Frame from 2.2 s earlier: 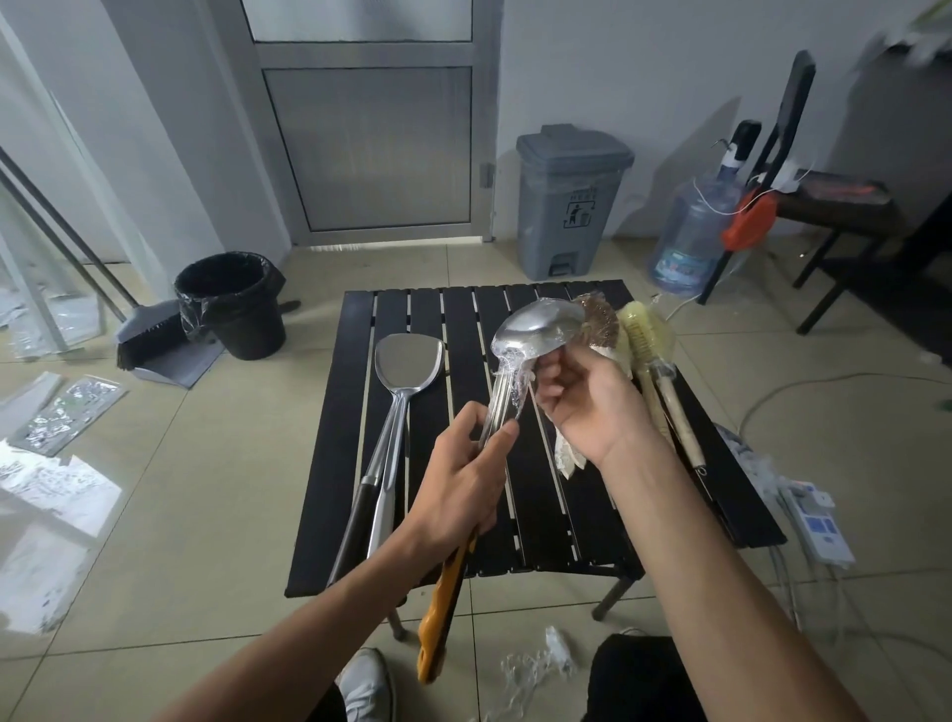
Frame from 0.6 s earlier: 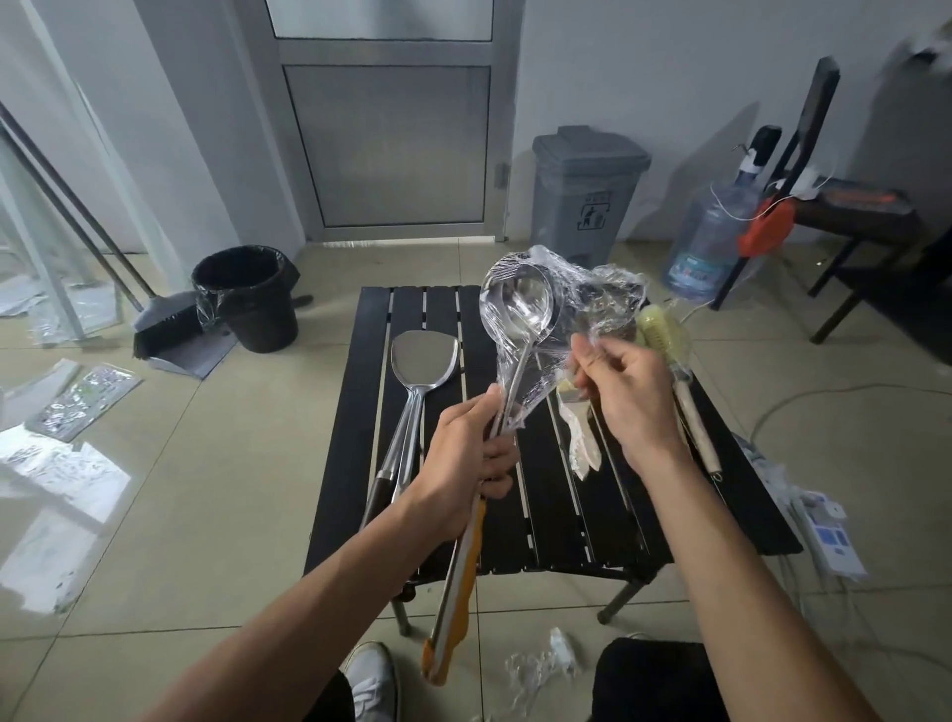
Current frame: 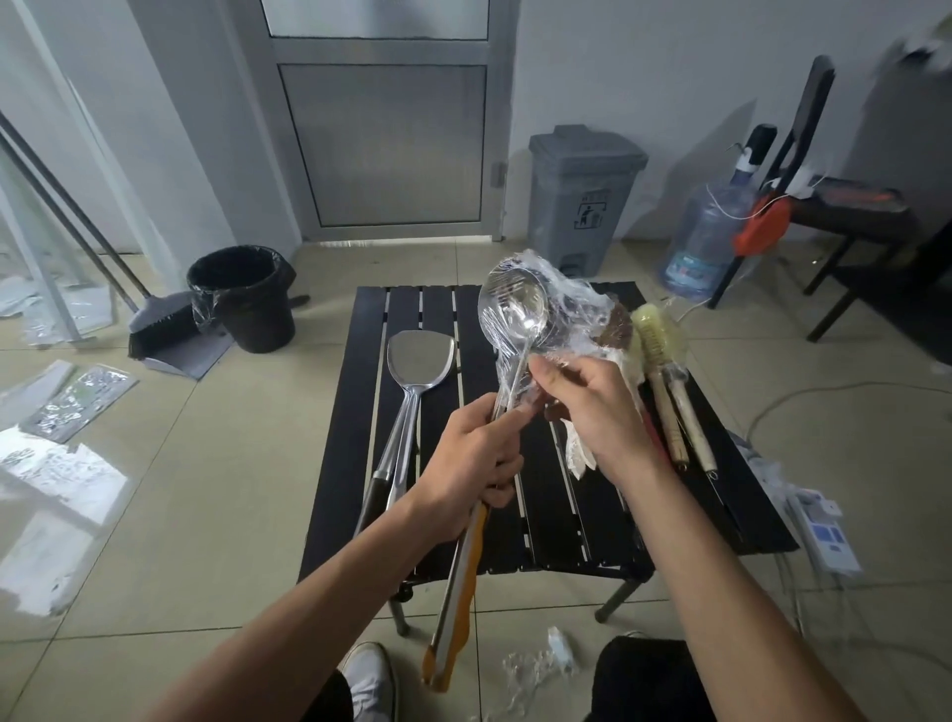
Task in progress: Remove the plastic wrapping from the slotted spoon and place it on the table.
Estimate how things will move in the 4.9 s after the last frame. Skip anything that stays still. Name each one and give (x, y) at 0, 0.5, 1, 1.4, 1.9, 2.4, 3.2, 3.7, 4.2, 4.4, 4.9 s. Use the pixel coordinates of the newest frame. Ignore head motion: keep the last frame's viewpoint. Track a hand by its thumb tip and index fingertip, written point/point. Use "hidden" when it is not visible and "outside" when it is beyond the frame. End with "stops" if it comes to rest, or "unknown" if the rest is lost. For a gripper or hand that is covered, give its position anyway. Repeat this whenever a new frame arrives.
bunch of steel ladles with orange-trimmed handles: (494, 432) (493, 433) (505, 445) (503, 444) (514, 466) (516, 449) (450, 430) (460, 421) (486, 418) (492, 422) (497, 427)
clear plastic wrap: (562, 320) (556, 334) (597, 331) (595, 357) (593, 405) (579, 377) (618, 401) (530, 480) (503, 509) (504, 515) (512, 502)
left hand: (533, 407)/(517, 420) (517, 415)/(512, 434) (527, 443)/(522, 466) (535, 447)/(520, 473) (529, 479)/(519, 502) (513, 463)/(505, 474) (483, 409)/(483, 427) (479, 380)/(482, 405) (506, 407)/(512, 427) (507, 420)/(506, 452) (495, 429)/(488, 459)
right hand: (533, 354)/(527, 385) (549, 362)/(566, 375) (637, 292)/(630, 305) (582, 342)/(586, 308) (574, 375)/(573, 351) (583, 343)/(585, 350) (653, 421)/(621, 401) (497, 423)/(521, 475) (462, 458)/(456, 468) (469, 465)/(479, 491) (505, 441)/(517, 478)

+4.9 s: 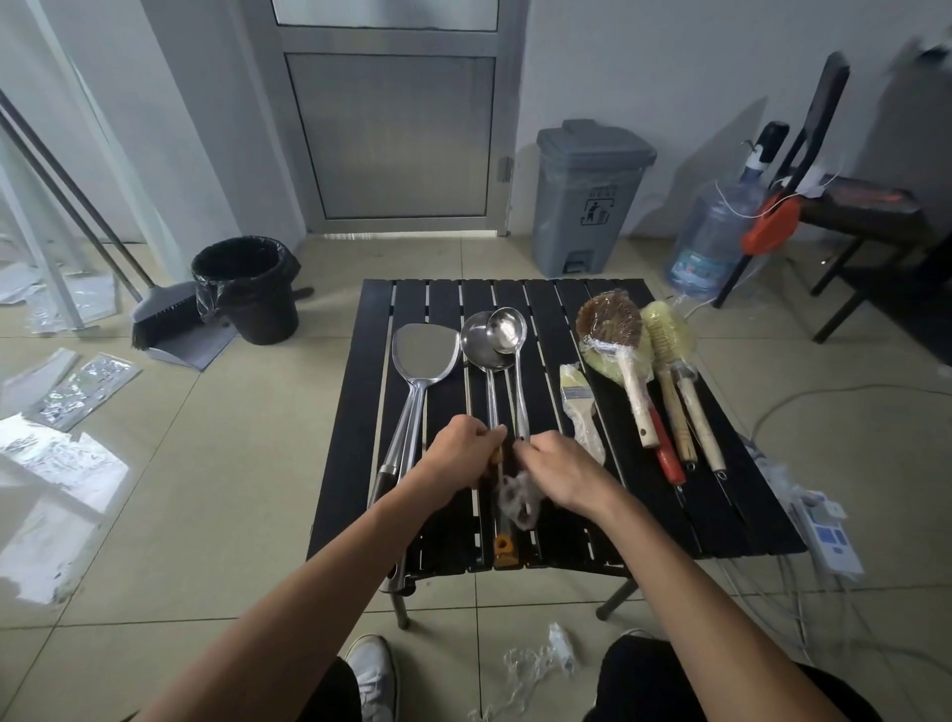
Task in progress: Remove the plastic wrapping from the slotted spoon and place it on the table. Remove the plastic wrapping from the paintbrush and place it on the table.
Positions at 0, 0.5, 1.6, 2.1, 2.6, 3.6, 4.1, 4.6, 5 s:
clear plastic wrap: (519, 499) (532, 518) (856, 434) (788, 473) (796, 483) hidden hidden hidden hidden
plastic-wrapped wooden paintbrush: (580, 412) (580, 412) (580, 412) (580, 412) (580, 412) (570, 392) (514, 422) (530, 433) (519, 427)
left hand: (502, 425)/(495, 455) (507, 422)/(491, 449) (502, 436)/(499, 462) (515, 430)/(516, 457) (526, 435)/(519, 463) (547, 426)/(549, 453) (534, 418)/(540, 419) (546, 434)/(550, 428) (532, 434)/(530, 432)
right hand: (513, 437)/(524, 474) (496, 444)/(525, 497) (843, 409)/(816, 422) (787, 460)/(786, 471) (868, 480)/(849, 472) (565, 425)/(580, 440) (546, 391)/(560, 381) (562, 372)/(562, 360) (592, 366)/(593, 372)

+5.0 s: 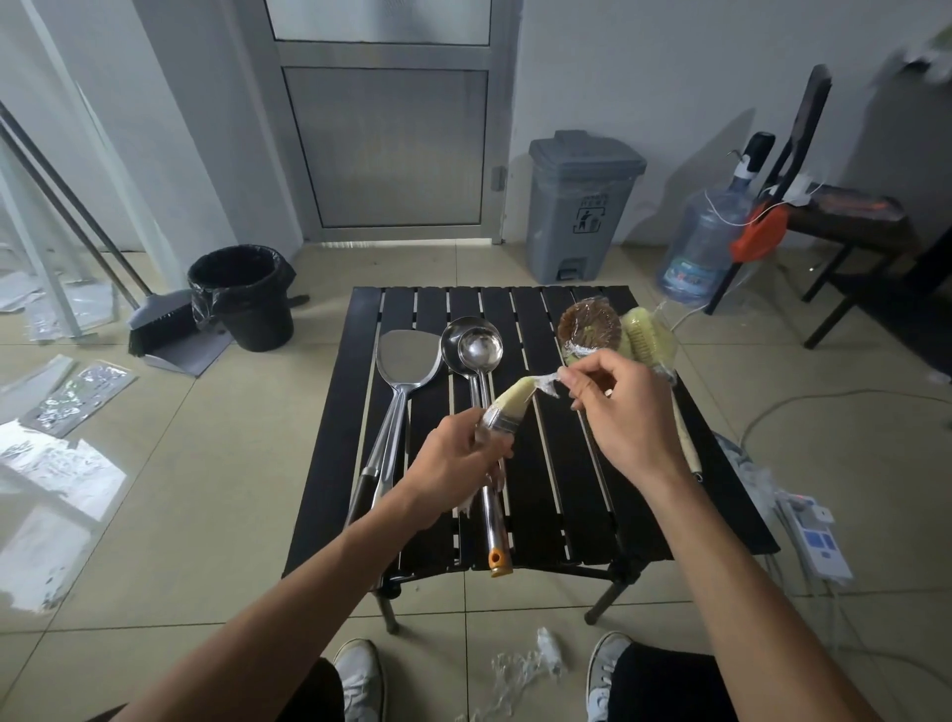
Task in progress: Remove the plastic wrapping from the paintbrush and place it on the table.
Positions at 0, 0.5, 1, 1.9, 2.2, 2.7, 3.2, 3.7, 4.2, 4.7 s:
plastic-wrapped wooden paintbrush: (495, 429) (518, 440) (528, 438) (522, 433) (520, 434) (525, 423) (553, 398) (536, 365) (518, 363) (516, 360)
left hand: (508, 436)/(507, 434) (523, 449)/(527, 463) (534, 437)/(541, 466) (531, 429)/(540, 446) (531, 435)/(532, 453) (525, 448)/(543, 436) (539, 474)/(533, 454) (521, 435)/(525, 433) (517, 430)/(522, 430) (517, 426)/(523, 429)
right hand: (564, 369)/(566, 375) (593, 345)/(588, 356) (580, 356)/(569, 379) (547, 392)/(550, 391) (545, 402)/(554, 407) (514, 426)/(517, 422) (543, 403)/(539, 403) (518, 452)/(534, 439) (541, 427)/(547, 430) (534, 425)/(541, 434)

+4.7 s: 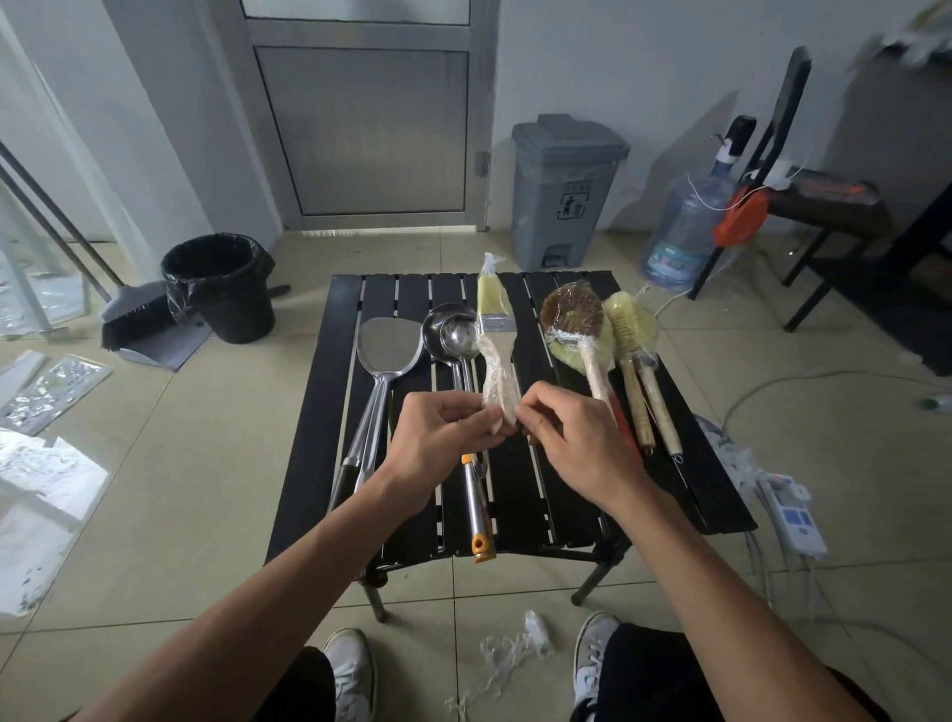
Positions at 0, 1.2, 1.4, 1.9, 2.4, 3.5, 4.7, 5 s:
plastic-wrapped wooden paintbrush: (497, 345) (543, 368) (537, 373) (502, 398) (506, 386) (545, 393) (499, 404) (495, 401)
left hand: (498, 412)/(505, 415) (501, 417)/(502, 429) (504, 418)/(500, 439) (496, 405)/(489, 412) (496, 397)/(495, 409) (445, 353)/(445, 365) (509, 391)/(506, 427) (510, 399)/(499, 425)
right hand: (516, 410)/(522, 420) (532, 383)/(524, 396) (529, 394)/(518, 404) (505, 415)/(482, 416) (508, 398)/(492, 415) (545, 381)/(555, 431) (504, 414)/(483, 423) (501, 423)/(494, 431)

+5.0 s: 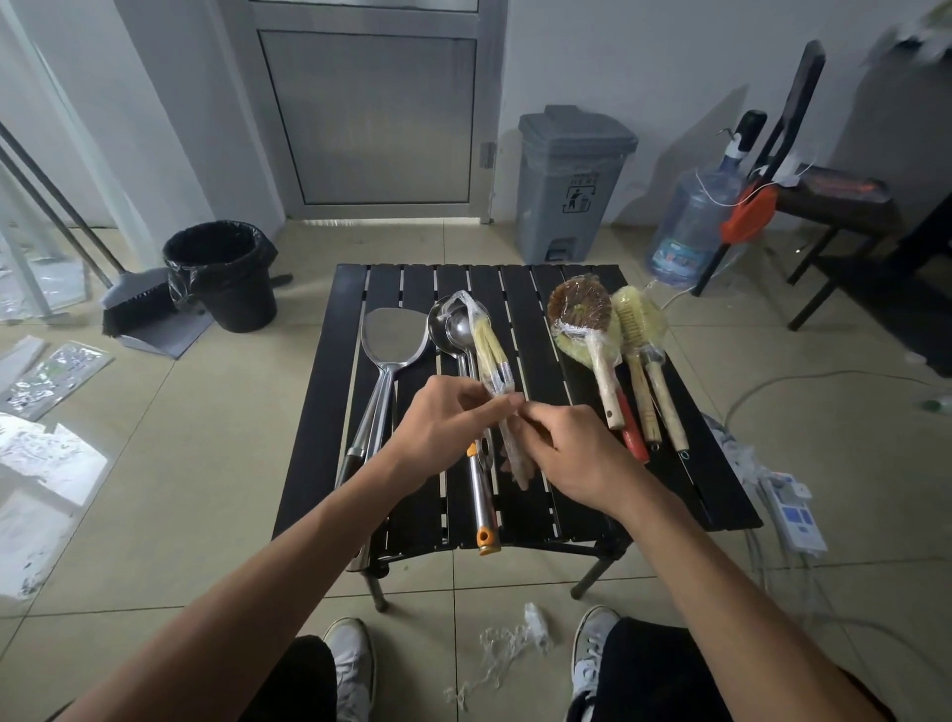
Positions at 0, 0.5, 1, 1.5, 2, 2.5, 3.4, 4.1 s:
plastic-wrapped wooden paintbrush: (503, 393) (496, 388) (481, 381) (477, 383) (459, 381) (484, 390) (505, 402) (485, 390)
left hand: (518, 391)/(506, 417) (509, 382)/(502, 416) (492, 374)/(492, 404) (489, 374)/(494, 409) (469, 366)/(473, 385) (497, 381)/(494, 409) (517, 408)/(501, 420) (495, 389)/(497, 407)
right hand: (509, 415)/(500, 424) (505, 403)/(506, 424) (502, 452)/(496, 416) (510, 419)/(512, 414) (502, 422)/(501, 423) (505, 411)/(505, 414) (512, 423)/(529, 439) (500, 438)/(513, 442)

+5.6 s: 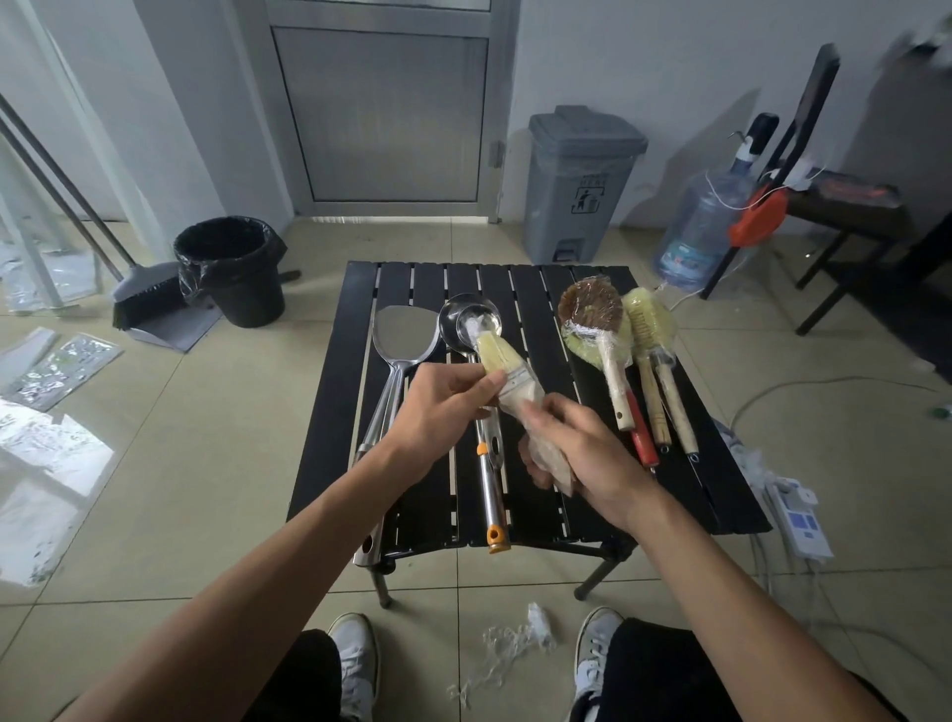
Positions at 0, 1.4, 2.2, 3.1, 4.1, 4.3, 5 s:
plastic-wrapped wooden paintbrush: (525, 402) (541, 405) (546, 401) (541, 402) (526, 416) (513, 420) (514, 424)
left hand: (496, 375)/(509, 387) (499, 374)/(496, 391) (521, 384)/(511, 401) (513, 381)/(508, 405) (443, 349)/(449, 343) (438, 351)/(445, 349) (428, 343)/(442, 347)
right hand: (519, 404)/(510, 415) (541, 386)/(522, 410) (554, 378)/(528, 409) (555, 377)/(527, 435) (537, 392)/(519, 451) (519, 397)/(501, 442) (518, 412)/(504, 439)

